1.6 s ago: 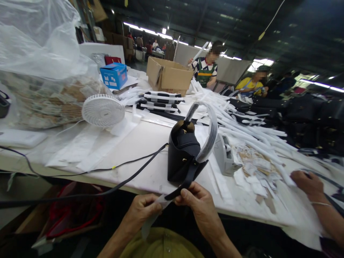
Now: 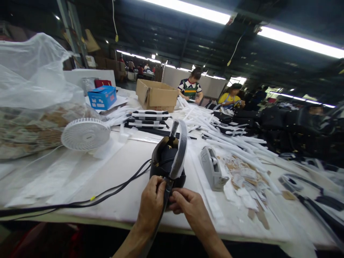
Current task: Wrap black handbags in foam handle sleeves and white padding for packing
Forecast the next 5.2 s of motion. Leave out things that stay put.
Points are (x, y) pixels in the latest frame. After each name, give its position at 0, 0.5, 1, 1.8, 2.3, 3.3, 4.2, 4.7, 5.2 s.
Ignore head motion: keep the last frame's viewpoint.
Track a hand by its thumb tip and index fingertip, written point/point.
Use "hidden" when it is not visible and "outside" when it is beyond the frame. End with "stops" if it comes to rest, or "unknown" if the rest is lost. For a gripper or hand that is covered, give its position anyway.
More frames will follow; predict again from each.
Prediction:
black handbag: (167, 162) (164, 162) (164, 164) (163, 163) (164, 161) (164, 162) (164, 166) (162, 170) (166, 164)
white foam strip: (163, 206) (159, 204) (160, 199) (161, 199) (153, 218) (159, 217) (159, 215) (161, 207) (158, 222)
left hand: (164, 182)/(165, 186) (160, 184)/(161, 187) (162, 191)/(160, 198) (160, 197)/(165, 183) (162, 185)/(162, 188) (162, 186)/(168, 185) (157, 211)/(157, 206) (155, 240)/(164, 238) (169, 188)/(172, 197)
right hand: (173, 191)/(169, 195) (165, 183)/(166, 194) (164, 182)/(167, 194) (165, 184)/(167, 194) (165, 185)/(165, 194) (167, 179)/(170, 193) (167, 177)/(168, 192) (167, 178)/(168, 192) (171, 178)/(175, 195)

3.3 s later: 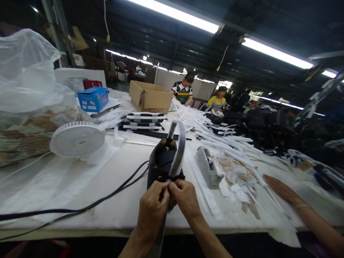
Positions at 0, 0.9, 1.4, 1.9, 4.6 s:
black handbag: (164, 163) (164, 168) (163, 172) (167, 166) (165, 173)
white foam strip: (163, 219) (163, 217) (164, 209) (162, 224) (166, 193)
left hand: (165, 188)/(170, 186) (160, 213)/(159, 208) (161, 242)/(170, 239) (171, 189)/(174, 198) (171, 193)/(169, 199)
right hand: (168, 181)/(172, 193) (169, 178)/(170, 193) (169, 179)/(170, 193) (173, 179)/(177, 196) (224, 182)/(228, 189)

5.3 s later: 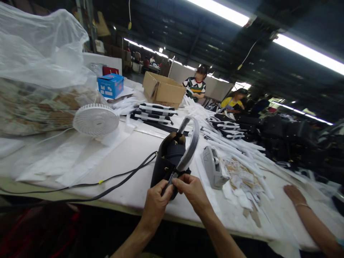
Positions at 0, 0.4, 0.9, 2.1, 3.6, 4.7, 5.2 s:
white foam strip: (169, 183) (170, 183) (169, 235) (169, 188) (169, 183) (170, 190) (172, 200)
left hand: (174, 185)/(174, 192) (172, 182)/(173, 194) (174, 186)/(175, 196) (171, 190)/(174, 194) (171, 189)/(169, 200) (172, 192)/(173, 192) unknown
right hand: (174, 178)/(179, 187) (174, 180)/(175, 186) (171, 184)/(171, 185) (170, 186)/(169, 171) (171, 184)/(171, 190) (172, 178)/(166, 184) (179, 170)/(170, 179)

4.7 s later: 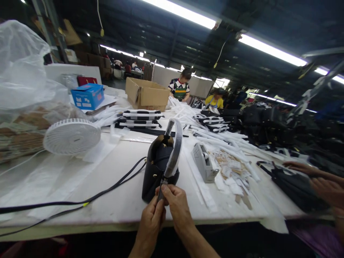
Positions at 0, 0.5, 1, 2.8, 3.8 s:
black handbag: (161, 166) (160, 168) (158, 174) (157, 176) (163, 180)
white foam strip: (161, 196) (164, 207) (156, 208) hidden hidden
right hand: (162, 184)/(157, 191) (167, 174)/(160, 185) (184, 189)/(186, 179) (171, 187)/(180, 177) (170, 172)/(169, 166)

